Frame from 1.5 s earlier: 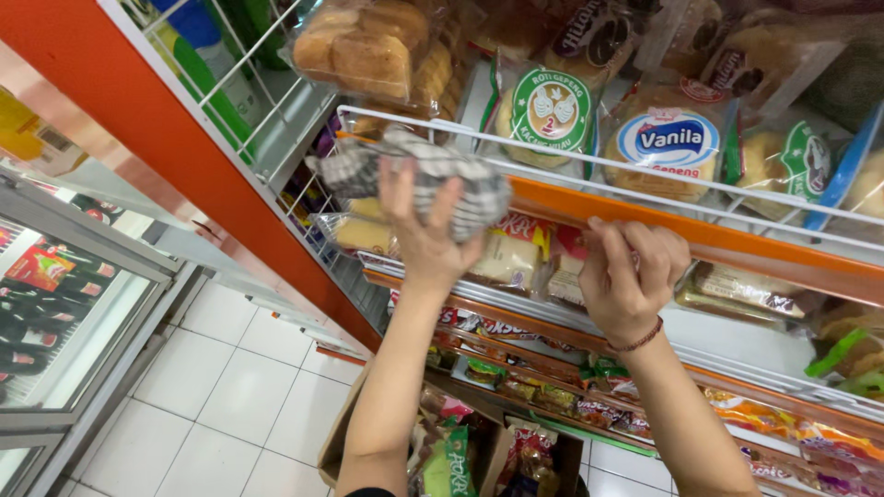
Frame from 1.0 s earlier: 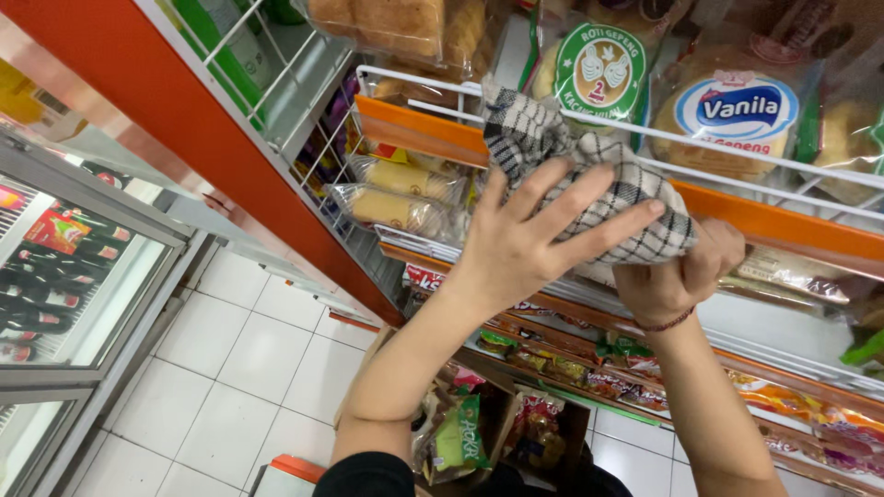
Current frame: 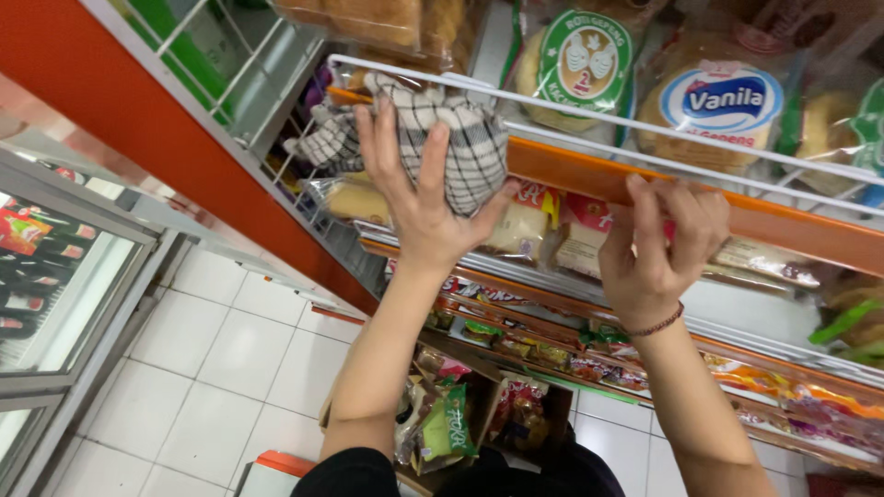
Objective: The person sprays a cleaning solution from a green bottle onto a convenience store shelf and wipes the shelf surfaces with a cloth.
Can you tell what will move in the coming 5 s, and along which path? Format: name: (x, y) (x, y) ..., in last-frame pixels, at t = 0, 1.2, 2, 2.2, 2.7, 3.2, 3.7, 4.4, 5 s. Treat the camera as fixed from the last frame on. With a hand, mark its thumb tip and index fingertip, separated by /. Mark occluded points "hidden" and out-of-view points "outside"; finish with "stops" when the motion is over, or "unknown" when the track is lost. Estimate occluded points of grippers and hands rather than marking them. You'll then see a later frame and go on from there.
black-and-white checkered cloth: (421, 145) (835, 229) outside outside outside (855, 394) outside (835, 392) (870, 400)
left hand: (501, 180)/(437, 132) (870, 289)/outside outside outside outside (855, 426)/outside outside (832, 435)/outside (845, 421)/outside
right hand: (624, 202)/(628, 187) outside outside outside outside outside outside outside outside

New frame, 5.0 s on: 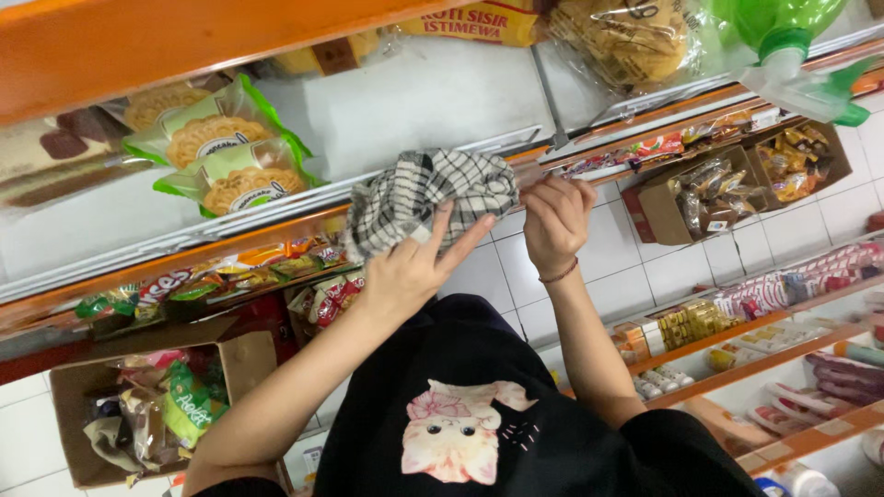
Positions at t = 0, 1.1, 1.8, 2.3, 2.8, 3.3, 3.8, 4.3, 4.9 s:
black-and-white checkered cloth: (431, 197) (458, 218) (440, 318) (324, 333) (306, 241) (437, 210) (346, 240) (108, 345) (82, 317)
left hand: (429, 231)/(483, 207) (483, 243)/(520, 224) (474, 383)/(484, 406) (378, 374)/(374, 399) (366, 221)/(384, 205) (478, 187)/(508, 178) (388, 226)/(402, 226) (114, 330)/(61, 380) (137, 273)/(88, 307)
right hand: (528, 190)/(524, 194) (541, 229)/(576, 201) (456, 254)/(457, 220) (463, 265)/(438, 238) (485, 181)/(499, 175) (528, 178)/(539, 172) (428, 222)/(425, 224) (333, 262)/(323, 266) (235, 293)/(216, 300)

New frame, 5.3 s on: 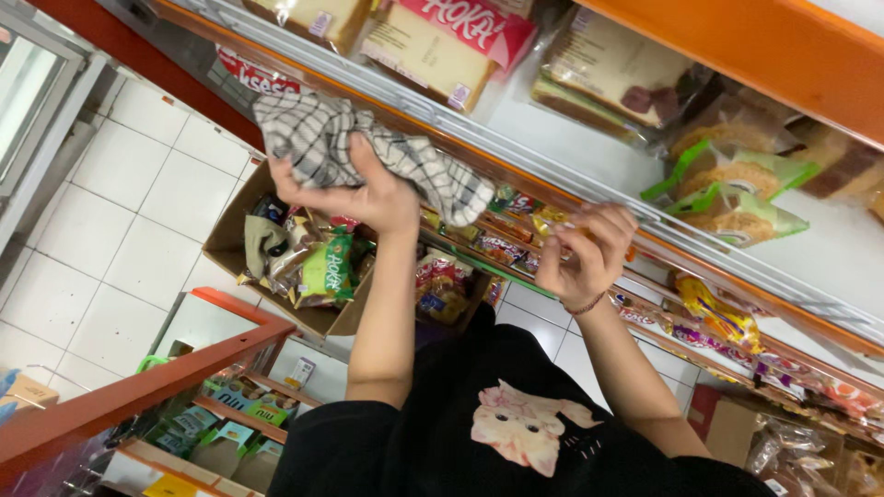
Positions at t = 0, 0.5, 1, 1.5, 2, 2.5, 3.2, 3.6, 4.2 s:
black-and-white checkered cloth: (362, 152) (327, 113) (273, 76) (270, 81) (245, 68) (227, 159) (275, 220) (285, 217) (274, 227)
open cardboard box of snacks with a green packet: (297, 255) (297, 255) (297, 255) (297, 255) (297, 255) (297, 255) (297, 255) (297, 255) (291, 235)
left hand: (364, 137)/(304, 150) (367, 110)/(321, 108) (295, 74)/(240, 66) (296, 93)/(249, 82) (237, 52)/(187, 63) (198, 156)/(199, 188) (284, 230)/(250, 230) (299, 236)/(257, 220) (321, 273)/(275, 261)
right hand: (553, 235)/(559, 233) (434, 185)/(416, 167) (373, 154)/(345, 114) (373, 145)/(348, 87) (380, 130)/(356, 82) (374, 149)/(344, 114) (312, 225)/(307, 193) (325, 223)/(331, 198) (381, 293)/(375, 267)

